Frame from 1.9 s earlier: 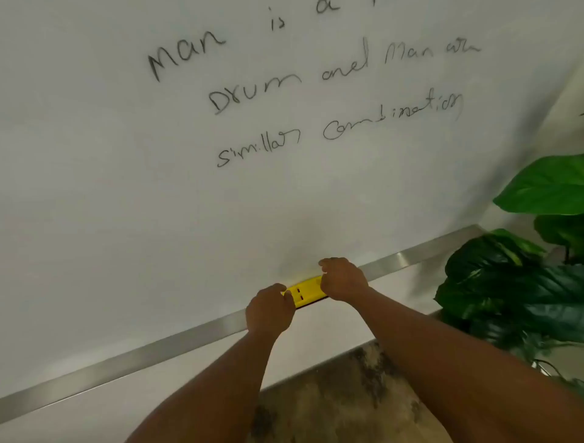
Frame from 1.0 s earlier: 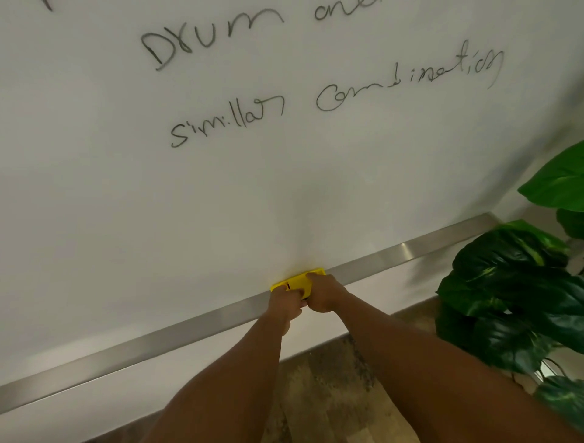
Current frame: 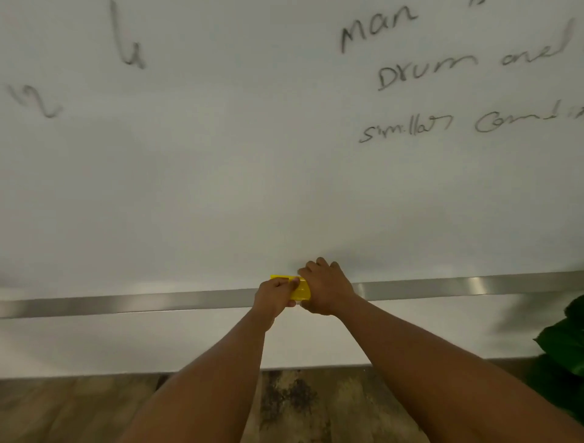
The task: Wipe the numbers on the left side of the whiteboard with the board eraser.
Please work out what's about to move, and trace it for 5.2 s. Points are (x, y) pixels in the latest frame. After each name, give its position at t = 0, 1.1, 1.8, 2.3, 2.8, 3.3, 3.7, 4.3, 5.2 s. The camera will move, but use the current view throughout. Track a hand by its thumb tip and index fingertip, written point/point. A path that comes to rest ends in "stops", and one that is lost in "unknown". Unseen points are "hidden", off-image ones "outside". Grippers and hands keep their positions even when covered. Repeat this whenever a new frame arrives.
yellow board eraser: (297, 288) (90, 203) outside outside outside outside outside outside hidden
left hand: (295, 277)/(296, 285) (39, 200)/(39, 197) outside outside outside outside outside outside outside
right hand: (301, 297)/(301, 274) (98, 226)/(98, 186) outside outside outside outside outside outside unknown

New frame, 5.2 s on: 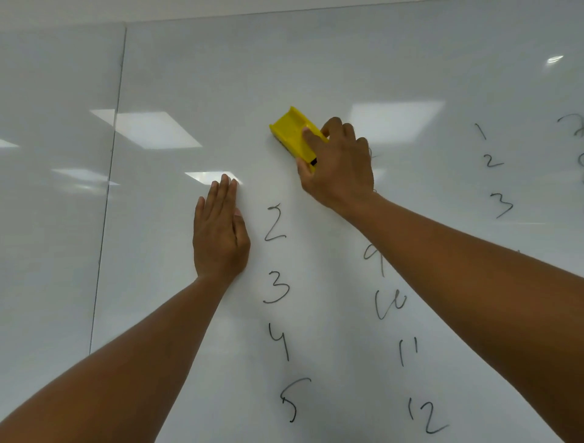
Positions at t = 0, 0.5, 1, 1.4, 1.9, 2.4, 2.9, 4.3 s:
yellow board eraser: (304, 140) (290, 179) (295, 192) (283, 236) (287, 247) (289, 281) (291, 305) (289, 275)
left hand: (231, 212)/(228, 180) (227, 224)/(225, 190) (224, 236)/(223, 201) (223, 241)/(222, 205) (223, 245)/(222, 209) (222, 251)/(221, 216) (221, 258)/(219, 223) (220, 270)/(219, 236)
right hand: (303, 158)/(309, 133) (294, 199)/(297, 174) (299, 214)/(304, 190) (294, 252)/(287, 228) (301, 261)/(292, 238) (305, 297)/(291, 274) (309, 319)/(294, 297) (303, 294)/(294, 267)

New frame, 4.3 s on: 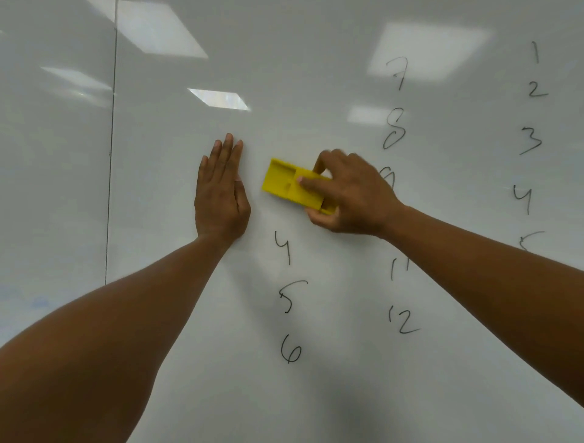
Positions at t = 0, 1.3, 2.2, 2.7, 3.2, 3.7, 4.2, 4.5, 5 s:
yellow board eraser: (300, 186) (297, 264) (296, 282) (296, 293) (299, 276) (300, 299) (298, 318) (314, 363) (308, 370)
left hand: (232, 176)/(233, 141) (229, 189)/(230, 154) (232, 211)/(229, 180) (232, 221)/(228, 190) (232, 225)/(229, 194) (232, 230)/(228, 198) (233, 236)/(228, 204) (233, 239)/(228, 207) (241, 244)/(230, 213)
right hand: (312, 206)/(306, 179) (316, 273)/(304, 257) (312, 293)/(297, 275) (313, 306)/(297, 288) (313, 293)/(300, 272) (315, 313)/(300, 294) (320, 331)/(302, 317) (336, 357)/(316, 359) (332, 367)/(314, 370)

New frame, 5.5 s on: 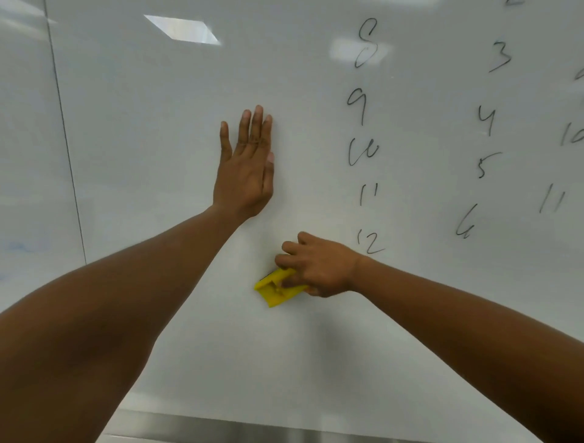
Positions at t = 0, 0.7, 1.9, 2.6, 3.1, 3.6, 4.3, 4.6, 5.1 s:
yellow board eraser: (286, 283) (379, 70) outside outside outside outside (392, 31) (406, 11) (395, 28)
left hand: (266, 152)/(263, 114) (307, 33)/outside (324, 25)/outside (321, 34)/outside (319, 42)/outside (318, 49)/(315, 3) (316, 55)/(314, 9) (315, 58)/(312, 12) (312, 67)/(310, 21)
right hand: (310, 287)/(288, 284) (377, 100)/(391, 66) (375, 23)/outside outside outside (414, 19)/outside (391, 60)/(404, 18) (400, 44)/(420, 4) (394, 61)/(407, 21)

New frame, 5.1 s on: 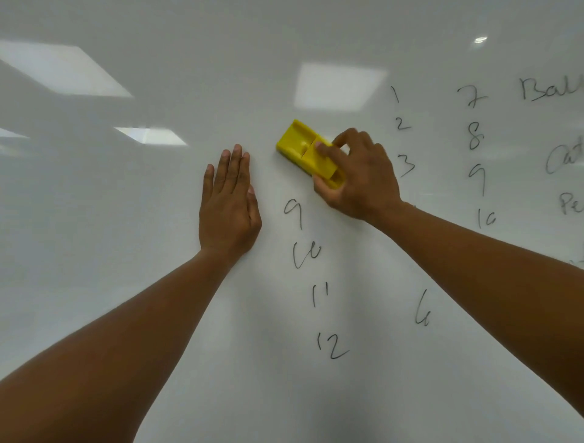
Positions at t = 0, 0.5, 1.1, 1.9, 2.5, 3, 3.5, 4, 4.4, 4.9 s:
yellow board eraser: (312, 153) (310, 197) (315, 182) (311, 241) (313, 246) (315, 250) (311, 275) (319, 270) (323, 285) (325, 285)
left hand: (246, 187)/(239, 152) (245, 190)/(239, 155) (244, 192)/(239, 157) (243, 197)/(239, 161) (243, 200)/(239, 164) (243, 201)/(239, 165) (242, 203)/(239, 167) (241, 207)/(238, 172) (242, 215)/(237, 180) (242, 221)/(237, 186)
right hand: (317, 178)/(321, 148) (320, 215)/(312, 187) (323, 202)/(320, 172) (324, 253)/(310, 230) (325, 257)/(311, 233) (326, 263)/(312, 237) (327, 280)/(309, 262) (333, 280)/(316, 259) (339, 291)/(320, 272) (339, 295)/(322, 273)

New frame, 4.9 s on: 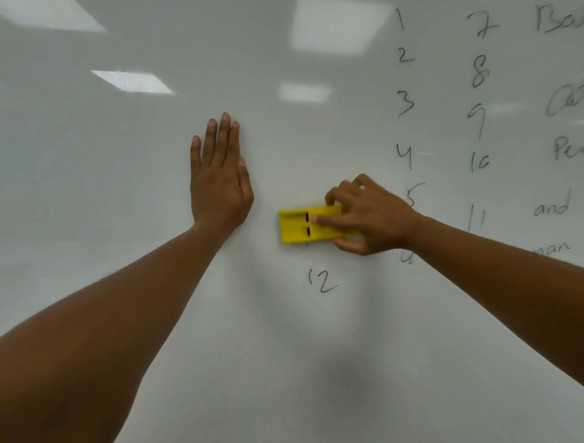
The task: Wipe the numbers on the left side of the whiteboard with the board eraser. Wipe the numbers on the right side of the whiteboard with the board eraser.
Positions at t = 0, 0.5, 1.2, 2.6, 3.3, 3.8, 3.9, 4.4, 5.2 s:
yellow board eraser: (318, 224) (319, 216) (319, 254) (328, 282) (336, 305) (338, 305) (342, 283) (318, 284) (309, 88)
left hand: (234, 159)/(228, 121) (235, 163)/(228, 126) (234, 174)/(227, 137) (237, 189)/(229, 154) (238, 193)/(229, 158) (237, 195)/(229, 161) (238, 195)/(230, 161) (243, 199)/(231, 163) (265, 163)/(250, 125)
right hand: (331, 233)/(315, 212) (332, 230)/(318, 207) (336, 261)/(317, 244) (340, 294)/(328, 273) (351, 312)/(334, 297) (351, 313)/(336, 298) (353, 294)/(341, 273) (332, 289)/(314, 275) (312, 113)/(316, 73)

